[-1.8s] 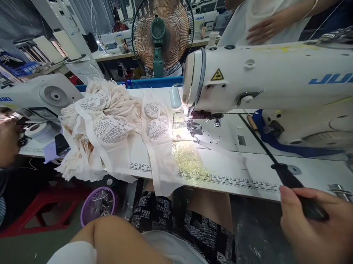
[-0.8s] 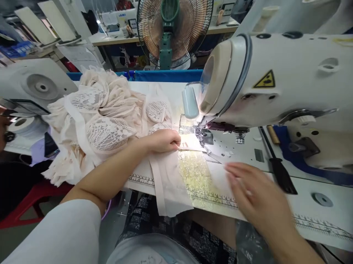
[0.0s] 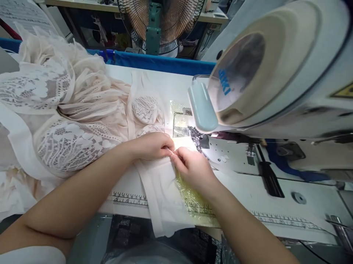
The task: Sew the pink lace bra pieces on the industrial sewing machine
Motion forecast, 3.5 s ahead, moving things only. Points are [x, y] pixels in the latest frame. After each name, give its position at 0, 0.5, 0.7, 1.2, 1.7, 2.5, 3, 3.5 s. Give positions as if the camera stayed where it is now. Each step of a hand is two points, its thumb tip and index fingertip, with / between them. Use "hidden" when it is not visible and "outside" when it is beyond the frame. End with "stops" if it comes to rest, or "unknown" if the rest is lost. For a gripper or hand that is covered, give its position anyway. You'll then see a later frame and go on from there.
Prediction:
left hand: [169, 154]/[170, 156] [176, 150]/[170, 153] [177, 147]/[169, 150] [184, 150]/[173, 153] [171, 154]/[166, 154] [162, 149]/[164, 149] [166, 149]/[164, 150] [167, 149]/[165, 150]
right hand: [172, 155]/[182, 164] [178, 158]/[176, 158] [182, 158]/[175, 155] [181, 153]/[175, 152] [176, 156]/[176, 160] [173, 151]/[174, 155] [173, 151]/[174, 155] [173, 151]/[172, 151]

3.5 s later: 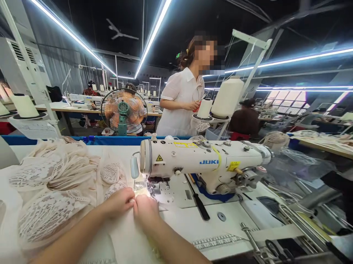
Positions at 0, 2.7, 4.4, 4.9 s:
left hand: [132, 201]/[131, 202] [111, 246]/[108, 224] [151, 195]/[150, 190] [155, 185]/[156, 187]

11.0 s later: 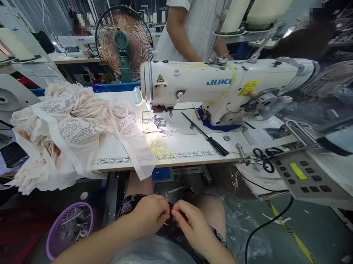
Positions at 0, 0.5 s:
left hand: [166, 212]/[164, 216] [159, 177]/[163, 166]
right hand: [175, 208]/[176, 217] [206, 202]/[206, 203]

